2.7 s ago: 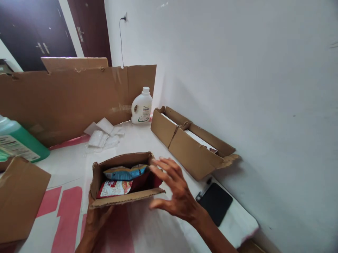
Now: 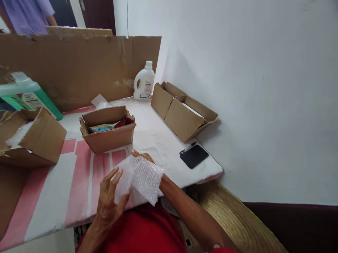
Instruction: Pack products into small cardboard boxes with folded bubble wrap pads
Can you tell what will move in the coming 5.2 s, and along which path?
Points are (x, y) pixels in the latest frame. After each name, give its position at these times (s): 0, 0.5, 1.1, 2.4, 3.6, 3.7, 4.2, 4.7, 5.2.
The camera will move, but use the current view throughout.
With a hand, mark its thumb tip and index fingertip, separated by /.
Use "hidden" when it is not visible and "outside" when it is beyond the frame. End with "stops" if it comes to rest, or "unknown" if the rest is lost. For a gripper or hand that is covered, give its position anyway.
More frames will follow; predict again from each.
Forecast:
bubble wrap sheet: (138, 179) (126, 193) (115, 191) (117, 181) (118, 178) (119, 180) (121, 179) (121, 185) (119, 181)
left hand: (127, 191)/(121, 174) (86, 176)/(84, 185) (70, 179)/(68, 182) (131, 198)/(134, 201) (108, 174)/(96, 163) (104, 177)/(92, 165) (102, 193)/(89, 176) unknown
right hand: (131, 150)/(140, 163) (134, 187)/(142, 182) (134, 177)/(140, 175) (127, 152)/(136, 155) (131, 165)/(139, 149) (131, 165)/(139, 149) (146, 156)/(151, 147) (140, 152)/(140, 149) (132, 156)/(131, 145)

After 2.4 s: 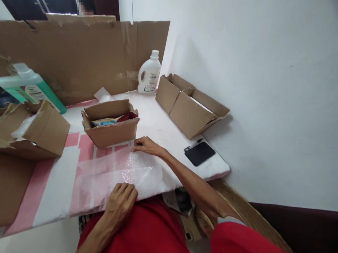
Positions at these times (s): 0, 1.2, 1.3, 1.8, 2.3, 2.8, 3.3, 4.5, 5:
left hand: (133, 193)/(136, 196) (110, 169)/(99, 157) (106, 172)/(94, 160) (105, 188)/(91, 170) unknown
right hand: (130, 148)/(139, 150) (134, 160)/(142, 145) (133, 160)/(142, 145) (149, 152)/(155, 143) (143, 148)/(143, 145) (134, 151)/(134, 141) (149, 161)/(153, 145) (157, 167)/(158, 172) (152, 168)/(153, 162)

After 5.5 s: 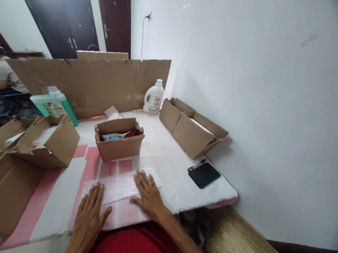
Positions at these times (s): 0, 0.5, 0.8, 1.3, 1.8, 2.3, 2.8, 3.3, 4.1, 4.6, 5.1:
bubble wrap sheet: (121, 187) (117, 180) (122, 178) (141, 176) (142, 176) (142, 174) (143, 176) (145, 180) (145, 186) (142, 159) (123, 128)
left hand: (108, 206)/(103, 188) (96, 201)/(102, 191) (91, 200)/(99, 194) (130, 193)/(138, 180) (137, 200)/(142, 184) (135, 202)/(142, 190) (126, 189)/(134, 186) (140, 179)/(141, 173) (142, 192)/(147, 178) (129, 156)/(139, 149) (99, 143)/(99, 133)
right hand: (130, 198)/(133, 176) (134, 183)/(133, 165) (108, 195)/(108, 190) (141, 183)/(142, 194) (146, 178)/(147, 182) (133, 193)/(134, 170) (143, 184)/(146, 163) (147, 187)/(151, 194) (141, 191)/(143, 172) (149, 159)/(143, 155) (127, 127)/(127, 130)

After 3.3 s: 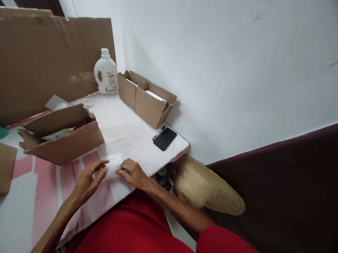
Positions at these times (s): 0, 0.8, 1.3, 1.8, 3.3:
bubble wrap sheet: (112, 167) (117, 171) (95, 151) (68, 122) (63, 136)
left hand: (105, 169)/(106, 162) (115, 177)/(117, 163) (77, 154)/(86, 142) (25, 155)/(16, 142) (27, 166)/(16, 155)
right hand: (116, 173)/(122, 176) (112, 178)/(110, 160) (102, 148)/(93, 146) (72, 120)/(73, 123) (81, 92)/(81, 102)

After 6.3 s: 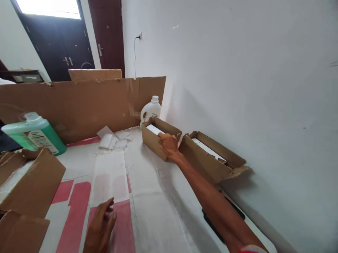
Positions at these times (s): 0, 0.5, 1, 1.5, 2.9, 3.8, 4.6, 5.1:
cardboard box with white product carton: (160, 138) (130, 168) (125, 181) (121, 188) stops
bubble wrap sheet: (108, 142) (108, 142) (110, 141) (62, 190) (109, 238) outside outside outside
left hand: (115, 215)/(113, 202) (101, 149)/(100, 146) (105, 140)/(103, 140) (36, 191)/(50, 189) (99, 233)/(86, 243) outside outside outside
right hand: (160, 133)/(158, 135) (151, 177)/(143, 180) (146, 193)/(139, 192) outside/(96, 237) (145, 210)/(142, 210) outside outside outside

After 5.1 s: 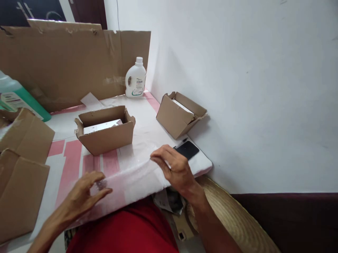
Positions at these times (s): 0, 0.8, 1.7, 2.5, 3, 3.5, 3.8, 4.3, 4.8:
bubble wrap sheet: (127, 183) (115, 183) (114, 182) (112, 191) (108, 185) (105, 180) (104, 181) (108, 178) (109, 180)
left hand: (110, 186)/(105, 183) (81, 206)/(89, 205) (100, 185)/(91, 170) (72, 226)/(87, 206) (66, 212)/(70, 204) (68, 197)/(63, 195) (99, 191)/(97, 177) (90, 202)/(82, 180) (77, 217)/(91, 201)
right hand: (152, 157)/(149, 160) (152, 177)/(147, 180) (116, 175)/(123, 156) (153, 192)/(142, 183) (149, 171)/(149, 176) (146, 166)/(148, 170) (105, 195)/(109, 172) (128, 183)/(130, 161) (135, 171)/(129, 154)

